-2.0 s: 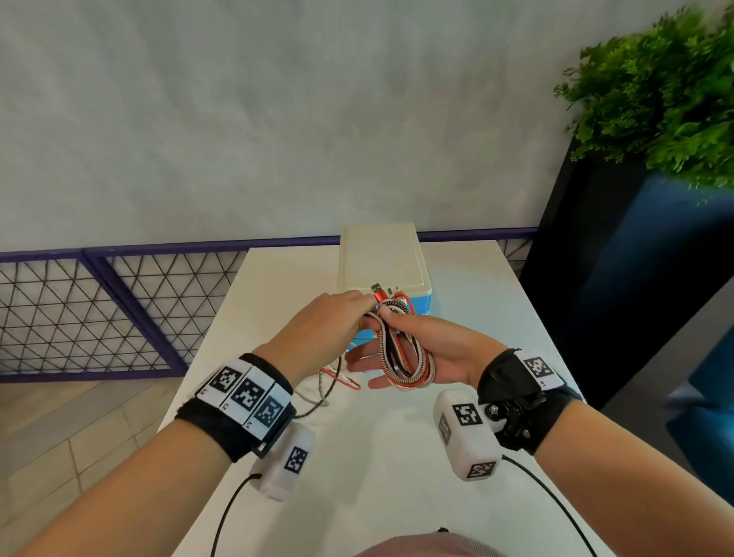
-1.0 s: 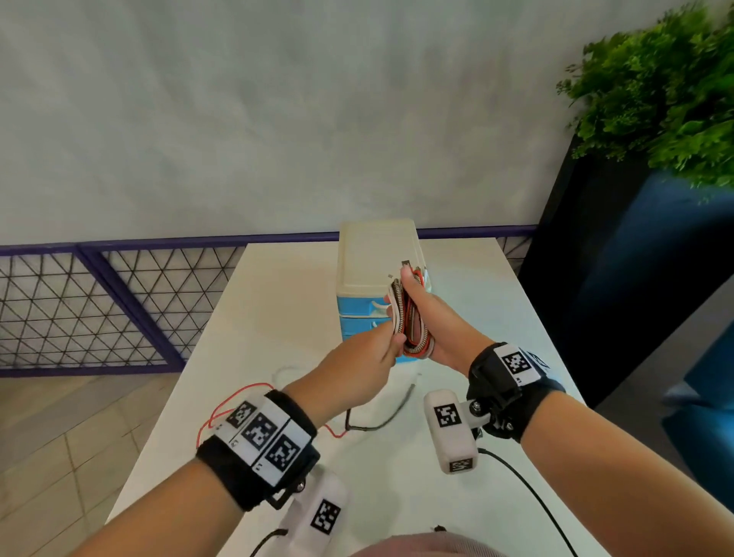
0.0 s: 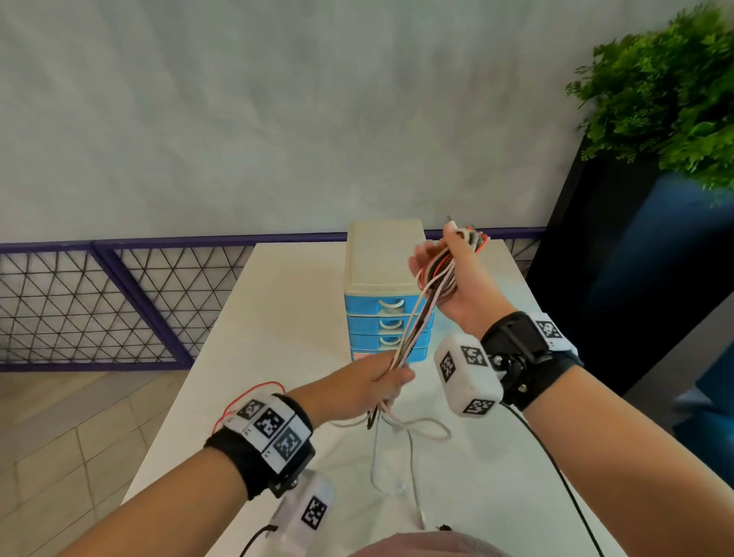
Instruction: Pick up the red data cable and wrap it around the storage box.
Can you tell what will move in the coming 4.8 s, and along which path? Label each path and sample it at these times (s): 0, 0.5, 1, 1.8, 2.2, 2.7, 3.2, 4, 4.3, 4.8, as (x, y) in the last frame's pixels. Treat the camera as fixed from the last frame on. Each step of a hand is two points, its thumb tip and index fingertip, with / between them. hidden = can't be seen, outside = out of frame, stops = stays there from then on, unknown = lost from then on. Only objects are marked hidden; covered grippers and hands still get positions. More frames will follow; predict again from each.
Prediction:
bundle of red, white and black data cables: (442, 273) (475, 267) (462, 267) (474, 274) (456, 285) (421, 324) (416, 335) (416, 328) (430, 314) (416, 318)
left hand: (414, 366)/(401, 383) (334, 422)/(328, 420) (366, 418)/(336, 327) (417, 348)/(408, 374) (386, 328)/(377, 349) (389, 308)/(393, 310) (389, 332)/(384, 322) (372, 315)/(365, 333) (371, 322)/(369, 342) (412, 308)/(410, 309)
right hand: (446, 224)/(439, 243) (485, 207)/(488, 230) (445, 224)/(455, 247) (469, 226)/(473, 245) (430, 259)/(440, 273) (393, 296)/(381, 314) (385, 341)/(375, 335) (386, 335)/(386, 337) (399, 310)/(399, 305) (405, 271)/(388, 305)

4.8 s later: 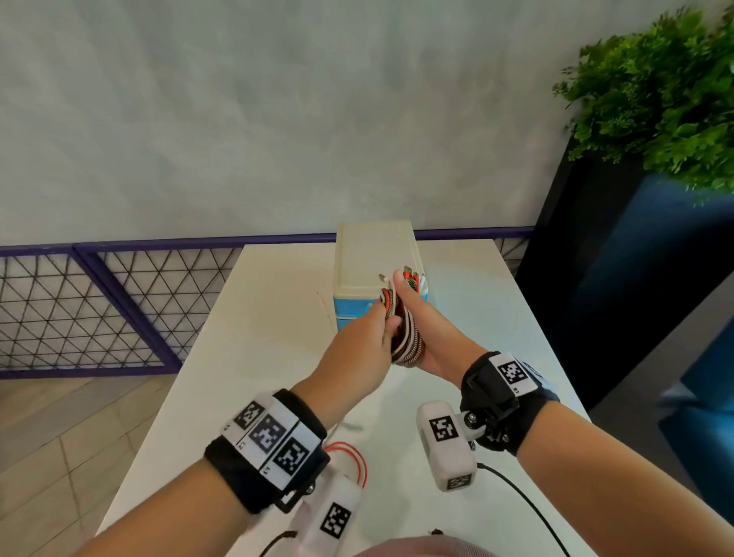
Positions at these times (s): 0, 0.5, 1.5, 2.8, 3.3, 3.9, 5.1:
bundle of red, white and black data cables: (405, 322) (410, 327) (440, 298) (407, 363) (413, 339) (416, 334) (448, 290)
left hand: (401, 312)/(400, 313) (404, 321)/(403, 321) (400, 358)/(388, 393) (365, 294)/(357, 333) (347, 319)/(355, 315) (414, 328)/(419, 331) (376, 347)/(369, 368)
right hand: (393, 274)/(377, 309) (375, 303)/(376, 323) (422, 261)/(439, 273) (368, 367)/(368, 369) (384, 320)/(385, 331) (391, 296)/(382, 305) (428, 264)/(425, 271)

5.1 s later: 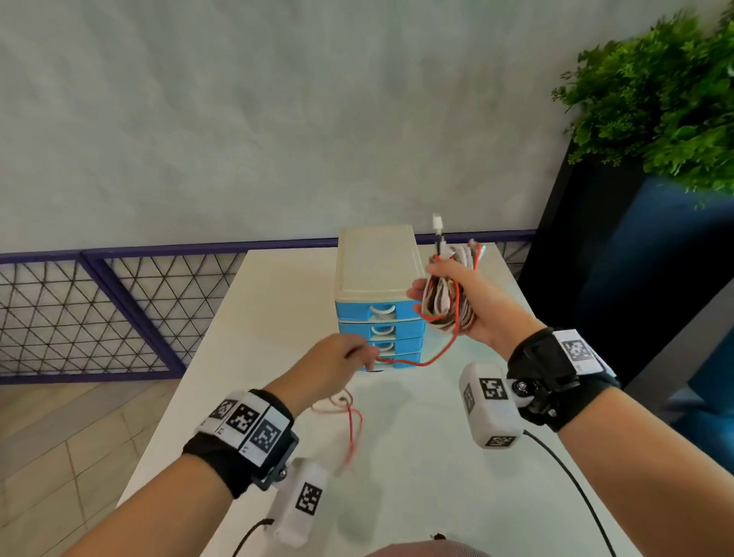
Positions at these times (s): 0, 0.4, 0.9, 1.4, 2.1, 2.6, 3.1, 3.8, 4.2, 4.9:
bundle of red, white and black data cables: (447, 293) (420, 343) (419, 342) (383, 349) (395, 298) (374, 360) (387, 354) (387, 343) (408, 337) (410, 348)
left hand: (377, 350)/(369, 370) (384, 311)/(374, 319) (364, 331)/(372, 336) (383, 334)/(379, 346) (339, 408)/(339, 434) (342, 343)/(338, 338) (324, 339)/(331, 345) (364, 345)/(350, 367) (342, 385)/(345, 391) (318, 329)/(322, 348)
right hand: (427, 268)/(425, 274) (389, 330)/(381, 335) (395, 329)/(397, 324) (379, 312)/(362, 331) (382, 274)/(381, 278) (342, 347)/(339, 337) (368, 341)/(371, 338) (373, 328)/(376, 324) (387, 318)/(382, 322) (389, 338)/(390, 332)

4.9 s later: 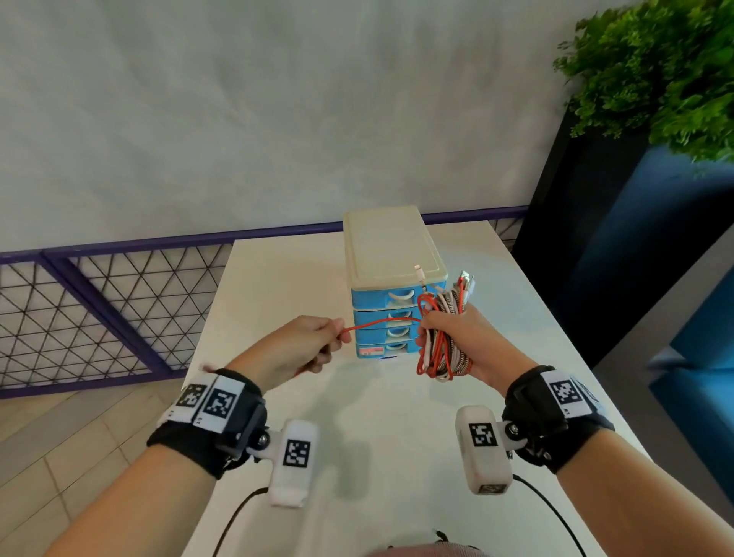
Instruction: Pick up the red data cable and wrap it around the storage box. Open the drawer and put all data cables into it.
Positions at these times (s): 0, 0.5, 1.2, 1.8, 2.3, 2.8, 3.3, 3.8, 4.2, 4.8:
bundle of red, white and black data cables: (444, 333) (414, 346) (427, 339) (416, 357) (403, 393) (394, 364) (398, 379) (358, 387) (371, 392) (403, 342)
left hand: (344, 321)/(351, 340) (410, 339)/(406, 350) (383, 346)/(385, 350) (373, 357)/(398, 293) (384, 357)/(406, 333) (371, 366)/(379, 339) (376, 374)/(381, 349) (361, 403)/(360, 397) (372, 423)/(367, 414) (395, 326)/(386, 305)
right hand: (419, 324)/(420, 318) (380, 314)/(376, 314) (403, 323)/(398, 323) (390, 353)/(387, 353) (361, 384)/(362, 396) (368, 339)/(377, 328) (379, 353)/(379, 324) (403, 419)/(371, 338) (398, 396)/(373, 343) (421, 341)/(416, 319)

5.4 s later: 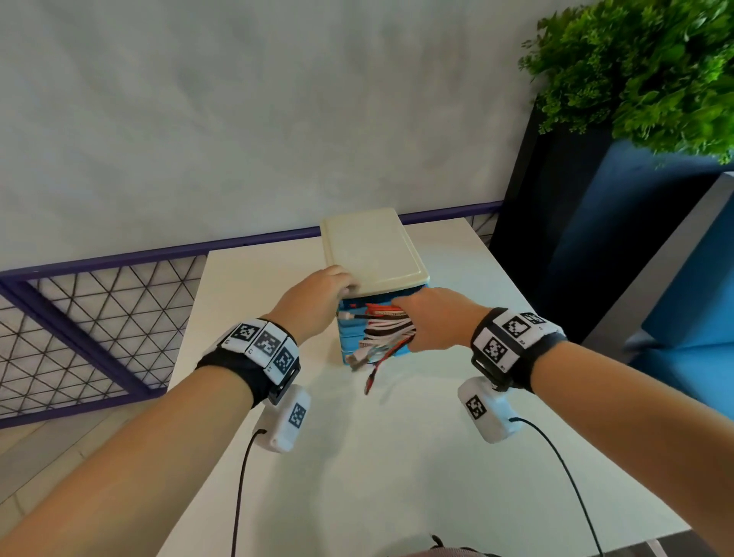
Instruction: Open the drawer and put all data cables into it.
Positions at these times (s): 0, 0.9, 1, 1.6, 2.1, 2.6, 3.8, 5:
bundle of red, white and black data cables: (384, 332) (405, 326) (401, 321) (385, 307) (376, 319) (381, 317) (378, 323) (384, 314)
blue plastic drawer: (385, 302) (397, 336) (396, 337) (388, 335) (388, 335) (388, 335) (390, 335) (393, 329)
left hand: (342, 294)/(358, 289) (376, 360)/(363, 287) (370, 354)/(363, 285) (373, 331)/(361, 287) (356, 292)/(362, 286) (360, 311)/(362, 279) (388, 370)/(364, 281) (382, 354)/(368, 283)
right hand: (404, 341)/(397, 317) (439, 344)/(445, 337) (433, 338)/(438, 329) (408, 325)/(418, 316) (375, 323)/(398, 276) (392, 342)/(370, 328) (390, 337)/(363, 323) (404, 347)/(383, 275)

